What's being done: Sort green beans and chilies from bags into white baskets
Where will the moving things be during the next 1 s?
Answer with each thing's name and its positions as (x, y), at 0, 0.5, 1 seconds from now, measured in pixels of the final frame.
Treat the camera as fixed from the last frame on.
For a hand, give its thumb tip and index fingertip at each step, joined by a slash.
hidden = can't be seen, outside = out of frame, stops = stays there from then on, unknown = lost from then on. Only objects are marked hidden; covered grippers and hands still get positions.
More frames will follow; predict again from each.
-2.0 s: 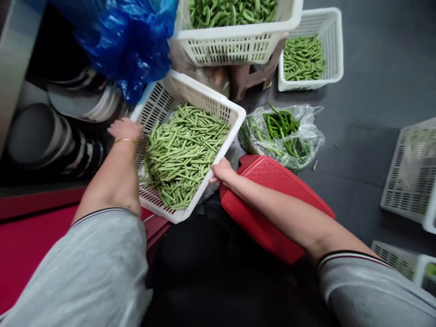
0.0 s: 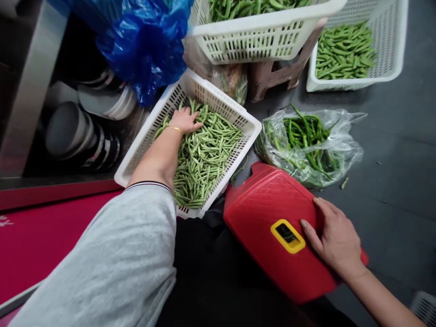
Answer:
red plastic stool with yellow handle slot: (289, 233) (286, 240) (288, 244)
left hand: (201, 124)/(197, 112) (251, 176)/(251, 180) (250, 172)/(246, 170)
right hand: (301, 218)/(311, 196) (306, 225)/(318, 202) (310, 235)/(323, 212)

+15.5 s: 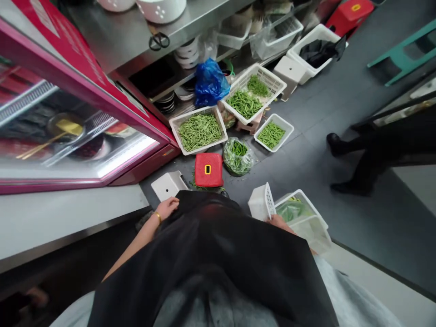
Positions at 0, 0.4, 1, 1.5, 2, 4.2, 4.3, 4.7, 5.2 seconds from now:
empty white perforated basket: hidden (252, 187) (197, 116) (198, 130) hidden (200, 129) stops
clear plastic bag of green chilies: (238, 155) (238, 155) (238, 155) (238, 155) (236, 156) (204, 171) (188, 175) (182, 174) (199, 178)
left hand: (178, 204)/(178, 203) (171, 186)/(170, 186) (191, 136)/(195, 136) (196, 137)/(197, 131) unknown

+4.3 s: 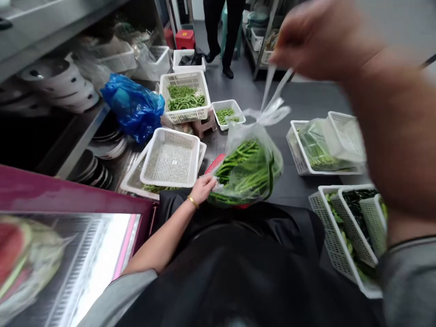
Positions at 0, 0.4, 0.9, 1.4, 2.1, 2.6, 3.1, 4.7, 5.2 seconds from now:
clear plastic bag of green chilies: (247, 168) (241, 174) (250, 174) (241, 171) (241, 173) (246, 178) (239, 179) (235, 181) (239, 179)
long green chili: hidden hidden hidden (258, 192) (325, 187) (204, 164) (218, 153) (202, 166) (211, 179)
left hand: (218, 180)/(213, 188) (205, 175)/(203, 180) (238, 172)/(238, 157) (239, 192)/(244, 183) (246, 191)/(245, 184) (213, 185)/(220, 181) (220, 157)/(222, 160) (210, 161)/(214, 168) (210, 170)/(212, 162)
right hand: (270, 59)/(272, 67) (293, 100)/(302, 110) (325, 138)/(324, 135) (267, 194)/(263, 195) (328, 199)/(323, 203) (229, 191)/(233, 201) (238, 179)/(240, 180) (233, 181)/(236, 181) (251, 151)/(252, 145)

